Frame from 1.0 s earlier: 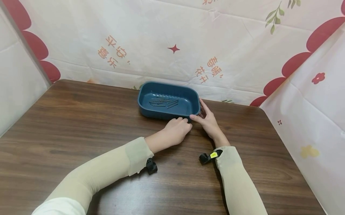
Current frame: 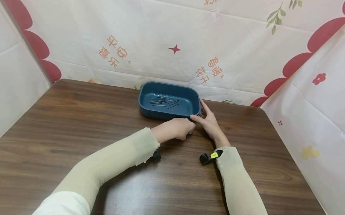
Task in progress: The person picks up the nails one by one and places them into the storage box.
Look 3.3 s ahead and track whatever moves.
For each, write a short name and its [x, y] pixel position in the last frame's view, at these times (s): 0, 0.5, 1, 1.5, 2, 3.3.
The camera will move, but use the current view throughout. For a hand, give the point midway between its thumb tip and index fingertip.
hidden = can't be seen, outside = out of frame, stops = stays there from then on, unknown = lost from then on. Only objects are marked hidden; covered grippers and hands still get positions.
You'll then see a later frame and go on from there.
dark metal nail: hidden hidden [189, 137] [190, 126] [183, 108] [172, 107]
left hand: [192, 136] [192, 136] [194, 137] [196, 127] [191, 108] [177, 109]

